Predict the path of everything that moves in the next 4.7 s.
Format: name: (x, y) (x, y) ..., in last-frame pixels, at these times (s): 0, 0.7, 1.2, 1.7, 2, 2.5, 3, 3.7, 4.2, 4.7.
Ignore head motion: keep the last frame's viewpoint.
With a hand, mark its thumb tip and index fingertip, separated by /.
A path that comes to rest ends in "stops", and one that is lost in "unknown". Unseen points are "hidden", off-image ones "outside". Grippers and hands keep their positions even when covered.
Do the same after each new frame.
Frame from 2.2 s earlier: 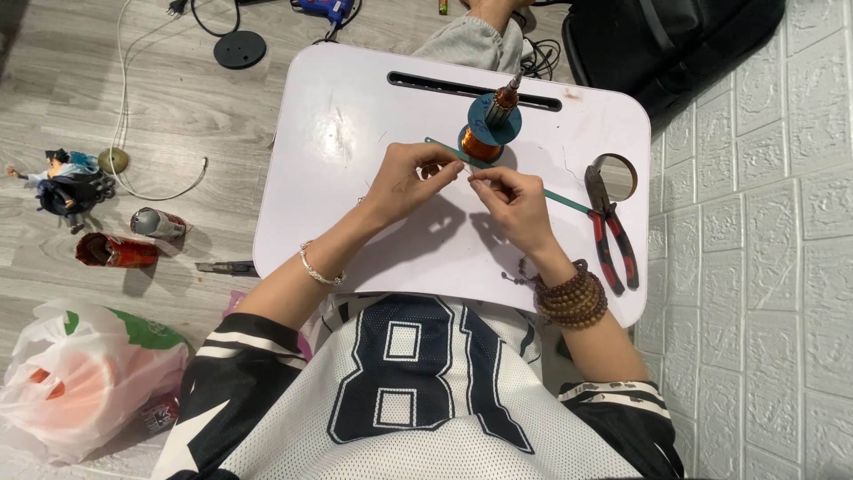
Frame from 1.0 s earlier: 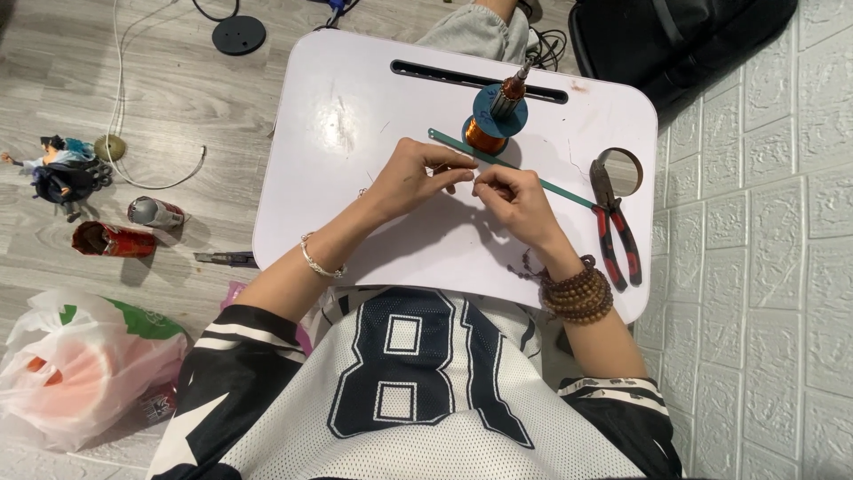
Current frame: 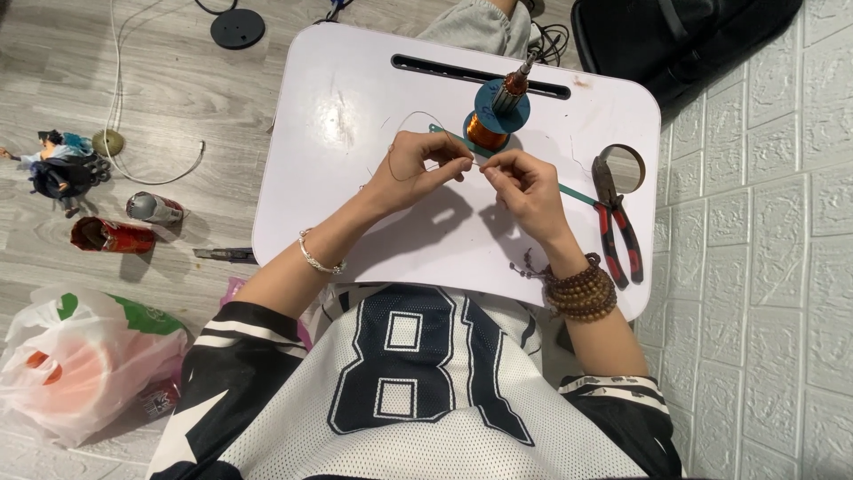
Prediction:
thin piece of copper wire: (416, 113) (415, 119) (415, 122) (435, 124) (429, 123) (399, 112) (405, 116) (413, 138) (442, 145) (442, 149)

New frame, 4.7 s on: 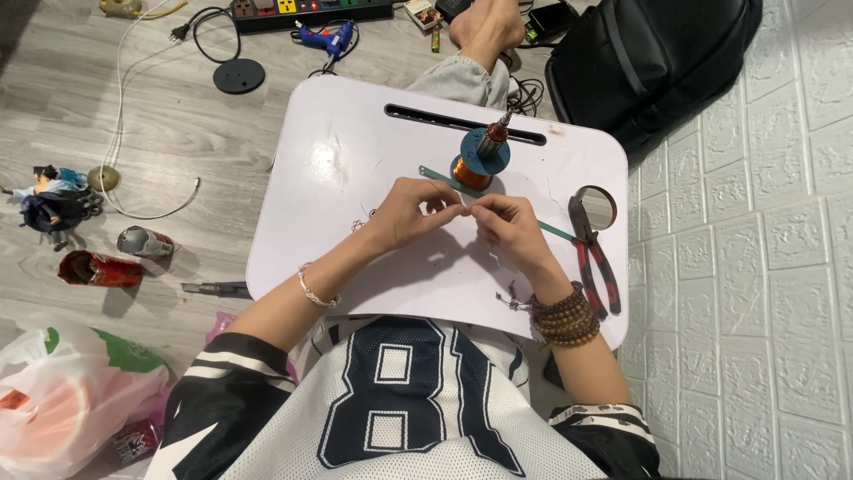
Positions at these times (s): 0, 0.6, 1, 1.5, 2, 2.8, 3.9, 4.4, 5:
thin piece of copper wire: (433, 185) (433, 186) (433, 186) (435, 185) (453, 199) (410, 174) (403, 169) (444, 191) (407, 153)

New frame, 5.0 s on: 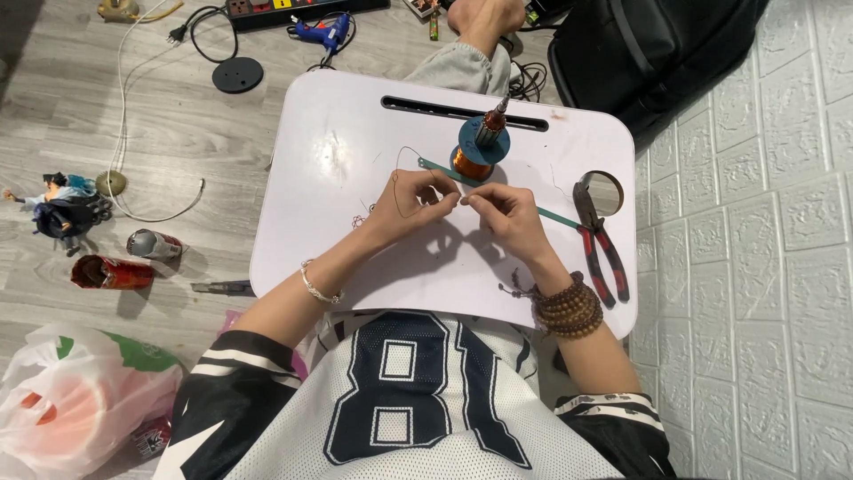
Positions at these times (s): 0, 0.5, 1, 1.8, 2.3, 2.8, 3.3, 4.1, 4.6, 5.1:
thin piece of copper wire: (405, 147) (394, 145) (390, 161) (387, 155) (393, 155) (404, 166) (406, 169) (403, 162) (430, 185) (431, 186)

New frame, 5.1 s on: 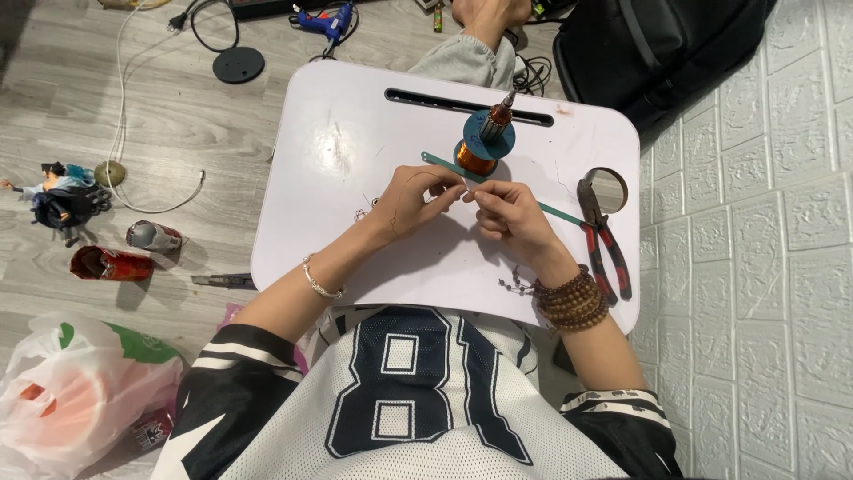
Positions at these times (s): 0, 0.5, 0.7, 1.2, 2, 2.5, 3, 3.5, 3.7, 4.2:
thin piece of copper wire: (433, 179) (437, 180) (436, 180) (437, 180) (458, 184) (460, 183) (431, 173) (418, 158) (417, 158) (418, 141)

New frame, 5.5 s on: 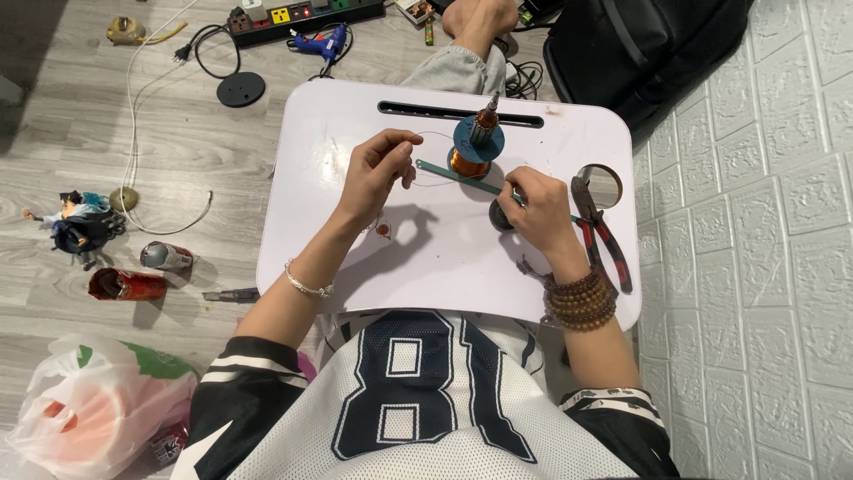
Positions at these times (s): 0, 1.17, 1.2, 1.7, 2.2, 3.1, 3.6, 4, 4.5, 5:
thin piece of copper wire: (437, 184) (536, 152) (535, 155) (513, 155) (508, 162) hidden hidden (519, 145) (517, 151) (480, 125)
left hand: (409, 145)/(421, 142) (391, 127)/(389, 145) (391, 127)/(389, 144) (388, 127)/(386, 145) (381, 126)/(372, 139) (324, 94)/(295, 74) (329, 103)/(299, 85) (328, 108)/(297, 90) (323, 115)/(293, 96) (313, 98)/(283, 73)
right hand: (506, 180)/(506, 188) (542, 167)/(541, 178) (541, 168)/(541, 179) (525, 192)/(538, 202) (520, 175)/(527, 183) (529, 154)/(531, 164) (527, 148)/(525, 162) (529, 160)/(527, 168) (523, 172)/(519, 178) (510, 168)/(508, 171)

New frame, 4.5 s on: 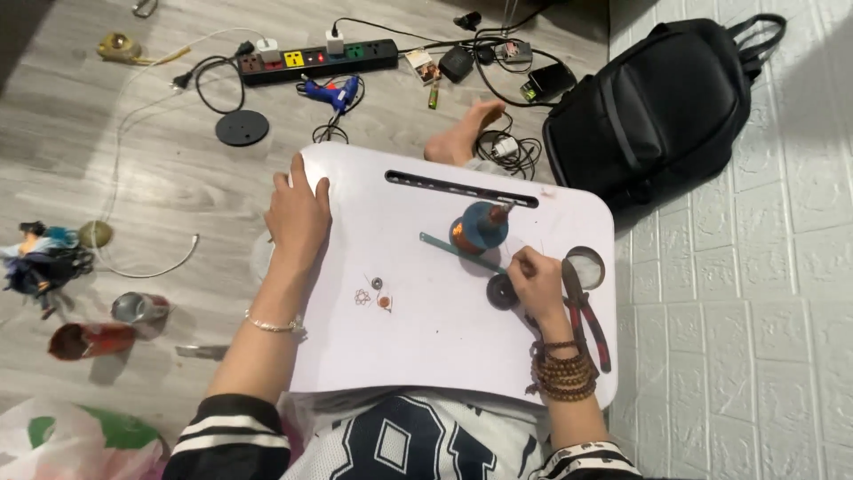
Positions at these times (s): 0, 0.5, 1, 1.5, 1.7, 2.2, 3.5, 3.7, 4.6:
thin piece of copper wire: (510, 240) (479, 209) (448, 178) (499, 227) hidden hidden hidden hidden hidden
cigarette pack: (421, 67) (421, 67) (421, 67) (421, 67) (421, 67) (421, 67) (394, 119) (377, 67) (677, 393)
left hand: (326, 182)/(298, 159) (319, 168)/(292, 139) (319, 157)/(294, 130) (332, 164)/(310, 141) (333, 167)/(311, 145) (293, 134)/(275, 128) (387, 132)/(431, 103) (413, 94)/(426, 18) (698, 445)/(785, 396)
right hand: (514, 260)/(510, 266) (501, 250)/(499, 253) (501, 240)/(499, 247) (501, 243)/(500, 252) (499, 243)/(497, 251) (505, 252)/(503, 263) (484, 356)/(486, 356) (495, 345)/(496, 347) (519, 259)/(524, 260)

